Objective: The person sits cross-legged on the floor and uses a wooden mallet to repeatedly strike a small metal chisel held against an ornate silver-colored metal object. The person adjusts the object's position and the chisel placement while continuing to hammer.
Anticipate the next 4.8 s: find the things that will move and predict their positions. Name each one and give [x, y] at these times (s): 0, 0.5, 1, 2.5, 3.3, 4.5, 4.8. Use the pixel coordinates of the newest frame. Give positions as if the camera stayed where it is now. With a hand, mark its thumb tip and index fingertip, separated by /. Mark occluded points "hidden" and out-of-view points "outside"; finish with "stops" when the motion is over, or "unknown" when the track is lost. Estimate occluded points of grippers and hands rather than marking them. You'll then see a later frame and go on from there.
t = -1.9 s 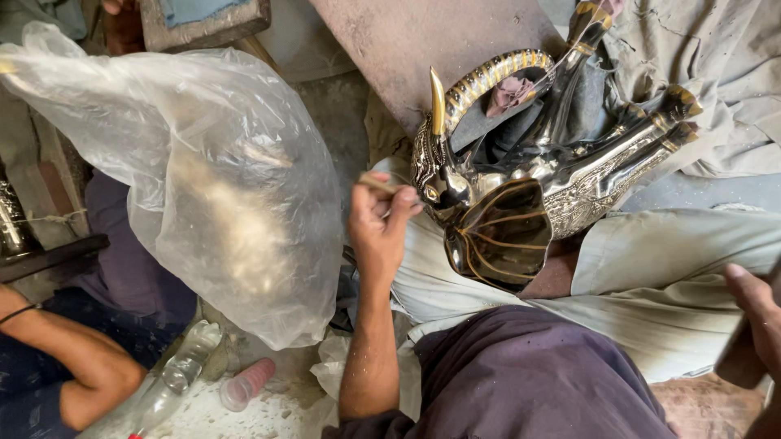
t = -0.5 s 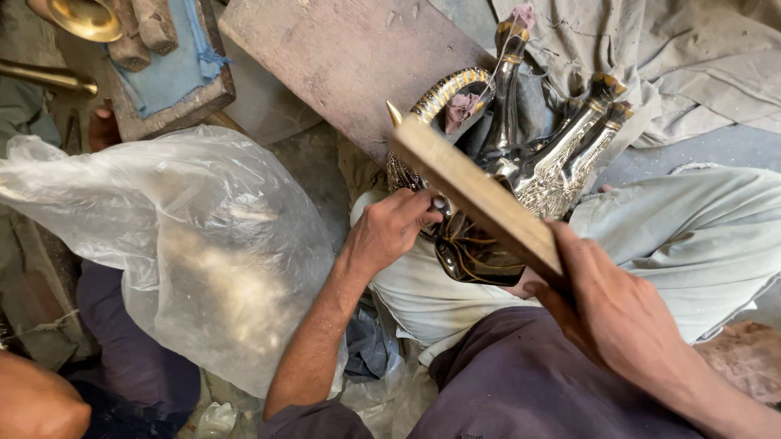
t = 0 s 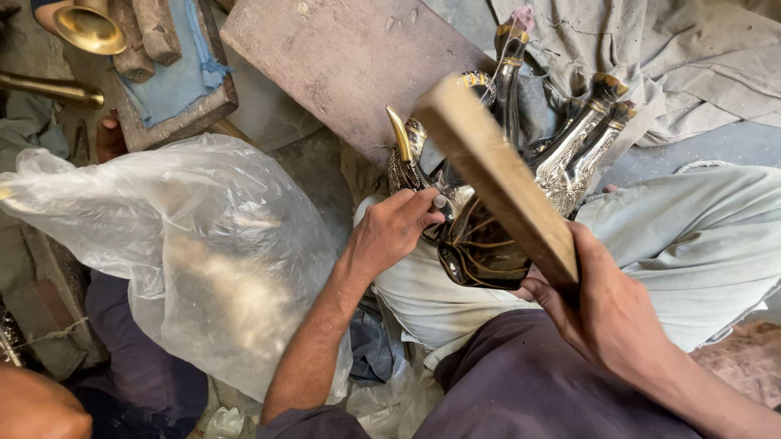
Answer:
wooden mallet stick: [506, 189] [495, 189] [507, 214] [479, 131] [462, 139] [487, 160] [452, 156]
small metal chisel: [439, 202] [435, 201] [427, 205] [419, 199] [411, 199] stops
left hand: [436, 219]/[435, 191] [435, 218]/[433, 188] [435, 214]/[429, 195] [433, 213]/[418, 197] [427, 208]/[414, 194] [425, 205]/[407, 207] [419, 203]/[408, 201]
right hand: [538, 283]/[579, 211] [546, 283]/[571, 220] [579, 279]/[574, 218] [553, 179]/[551, 145] [539, 174]/[535, 138] [528, 154]/[540, 142] [526, 161]/[519, 129]

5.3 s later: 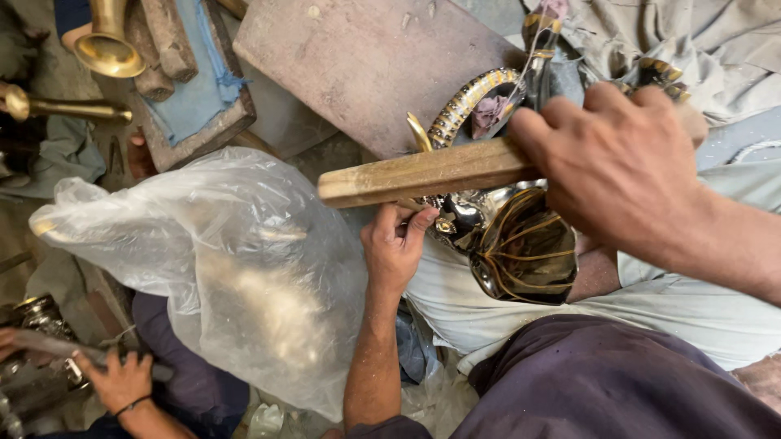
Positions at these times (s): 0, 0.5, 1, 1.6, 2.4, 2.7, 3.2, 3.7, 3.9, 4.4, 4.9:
wooden mallet stick: [500, 161] [456, 169] [486, 84] [395, 146] [376, 129] [423, 129] [408, 144] [371, 165] [388, 169] [382, 188] [413, 190]
small metal chisel: [415, 207] [413, 210] [381, 201] [385, 187] [384, 189] [389, 186] [384, 193] [386, 199] [393, 199] [397, 204] [409, 213]
left hand: [431, 209]/[417, 201] [425, 203]/[412, 197] [400, 197]/[393, 201] [406, 191]/[392, 191] [403, 191]/[389, 193] [406, 188]/[391, 190] [399, 191]/[384, 189] [402, 198]/[391, 198] [406, 196]/[398, 196] [408, 200]/[396, 201] [414, 203]/[407, 201]
right hand: [556, 153]/[557, 131] [547, 156]/[541, 135] [552, 178]/[569, 104] [445, 135]/[435, 115] [442, 111]/[426, 88] [459, 116]/[440, 95] [441, 131]/[410, 113] [440, 141]/[406, 122] [438, 151]/[401, 134] [428, 167]/[403, 152] [411, 172]/[412, 162]

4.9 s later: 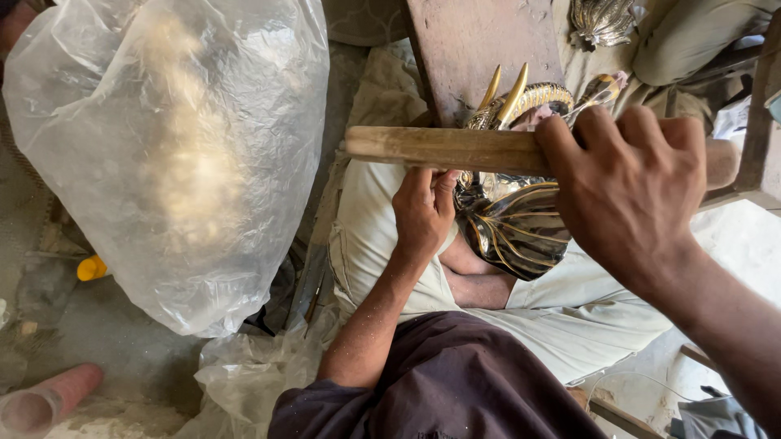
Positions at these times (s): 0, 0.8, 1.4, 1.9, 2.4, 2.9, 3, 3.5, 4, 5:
wooden mallet stick: [531, 152] [484, 172] [477, 188] [507, 183] [509, 182] [483, 184] [520, 179] [510, 194] [497, 205] [630, 134]
small metal chisel: [439, 174] hidden hidden hidden hidden hidden hidden hidden hidden [453, 142]
left hand: [455, 169]/[445, 164] [439, 184]/[434, 185] [443, 199]/[433, 178] [445, 197]/[439, 200] [452, 196]/[444, 188] [452, 198]/[452, 196] [457, 198]/[446, 208] [460, 207]/[453, 194] [461, 202]/[444, 195] [476, 147]/[456, 142]
right hand: [554, 138]/[561, 132] [521, 137]/[530, 138] [505, 166]/[521, 152] [510, 168]/[530, 150] [524, 163]/[548, 159] [514, 161]/[534, 152] [515, 166]/[546, 164] [539, 168]/[556, 169] [519, 176]/[541, 172] [609, 217]/[642, 200]

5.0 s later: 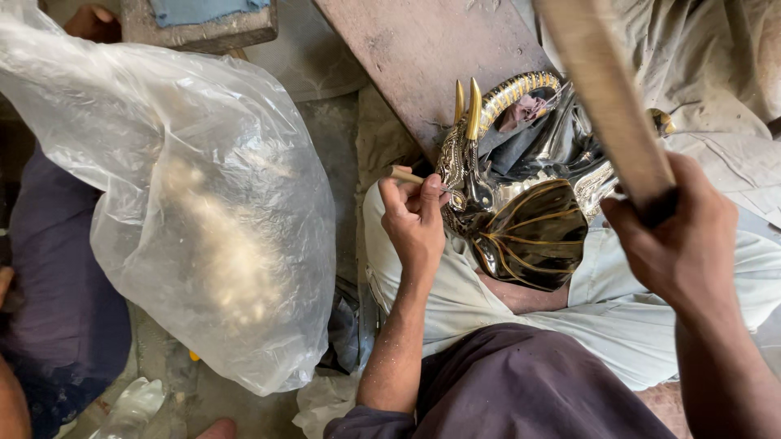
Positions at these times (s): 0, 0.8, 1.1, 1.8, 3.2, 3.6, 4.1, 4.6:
wooden mallet stick: [604, 98] [488, 128] [512, 119] [514, 127] [581, 134] [531, 110] [556, 147] [544, 147]
small metal chisel: [410, 178] [424, 181] [429, 172] [454, 181] [439, 154] [446, 148] [446, 154] [428, 171]
left hand: [433, 177]/[416, 174] [446, 179]/[433, 181] [451, 179]/[433, 176] [468, 191]/[455, 180] [456, 168]/[438, 137] [458, 166]/[441, 135] [452, 172]/[442, 130] [444, 178]/[423, 163]
right hand: [609, 203]/[649, 169] [524, 113]/[520, 95] [567, 110]/[558, 94] [601, 168]/[599, 141] [600, 198]/[622, 154] [589, 149]/[588, 122] [601, 164]/[591, 137] [576, 147]/[575, 135]

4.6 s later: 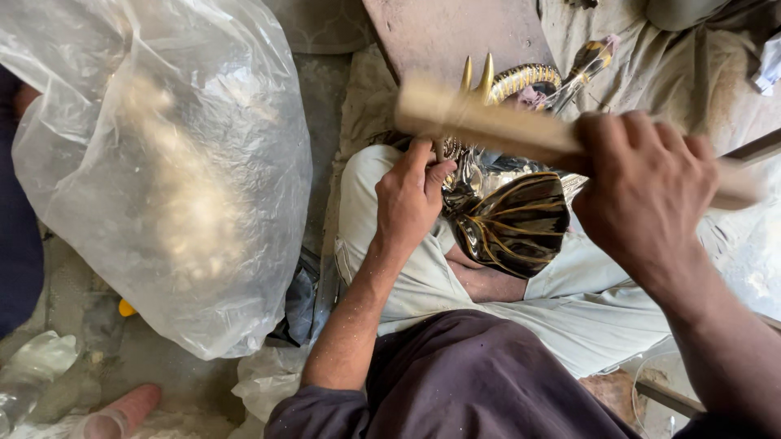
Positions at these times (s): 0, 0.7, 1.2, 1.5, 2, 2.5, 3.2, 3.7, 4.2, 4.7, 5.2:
wooden mallet stick: [561, 144] [499, 150] [565, 170] [554, 173] [617, 162] [605, 203] [574, 173] [583, 157] [600, 154] [579, 123] [618, 174]
small metal chisel: [439, 151] hidden hidden hidden [422, 163] [523, 154] [504, 157] [499, 155] [473, 155] [455, 148] [484, 163]
ornate metal elephant statue: [515, 178] [515, 178] [515, 178] [515, 178] [515, 178] [577, 213] [578, 223] [591, 211] stops
left hand: [455, 160]/[435, 142] [439, 186]/[421, 177] [437, 196]/[418, 184] [436, 193]/[419, 188] [441, 169]/[423, 161] [515, 172]/[531, 139] [491, 167]/[514, 142] [499, 165]/[509, 138] [487, 160]/[472, 137] [478, 161]/[457, 159] [496, 172]/[480, 163]
right hand: [593, 149]/[594, 137] [562, 137]/[549, 115] [538, 158]/[546, 140] [537, 164]/[550, 152] [625, 226]/[644, 198] [589, 260]/[610, 240] [581, 224]/[594, 205] [597, 209]/[613, 185] [610, 160]/[622, 149] [610, 152]/[612, 119] [629, 182]/[636, 171]

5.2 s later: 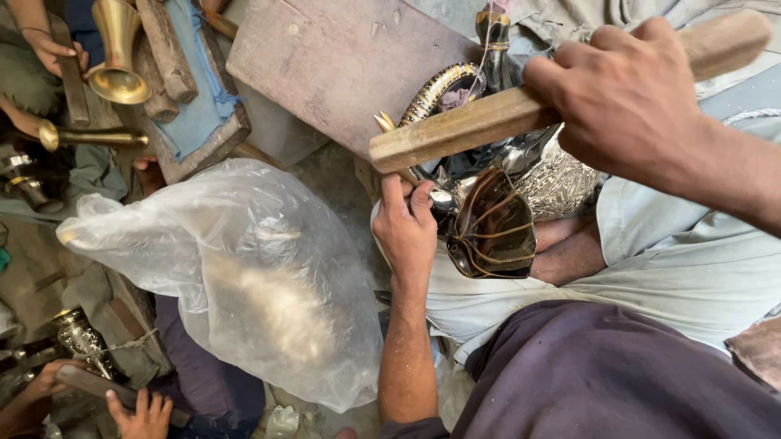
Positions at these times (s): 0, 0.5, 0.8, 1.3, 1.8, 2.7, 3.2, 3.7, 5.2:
wooden mallet stick: [549, 100] [539, 116] [556, 146] [575, 109] [537, 160] [488, 167] [524, 183] [517, 195] [384, 209]
small metal chisel: [412, 178] [415, 165] [392, 189] [396, 198] [410, 188] [440, 196] [461, 191] [469, 195] hidden
left hand: [429, 178]/[409, 180] [434, 177]/[411, 160] [401, 185]/[390, 174] [418, 197]/[397, 190] [430, 191]/[410, 185] [445, 205]/[436, 186] [434, 213]/[456, 185] [438, 214]/[460, 192] [406, 206]/[405, 206]
right hand: [570, 98]/[565, 84] [590, 131]/[576, 105] [607, 189]/[608, 157] [592, 194]/[620, 155] [582, 168]/[575, 147] [530, 265]/[566, 179] [547, 287]/[583, 201] [540, 308]/[578, 214] [475, 192]/[440, 157]

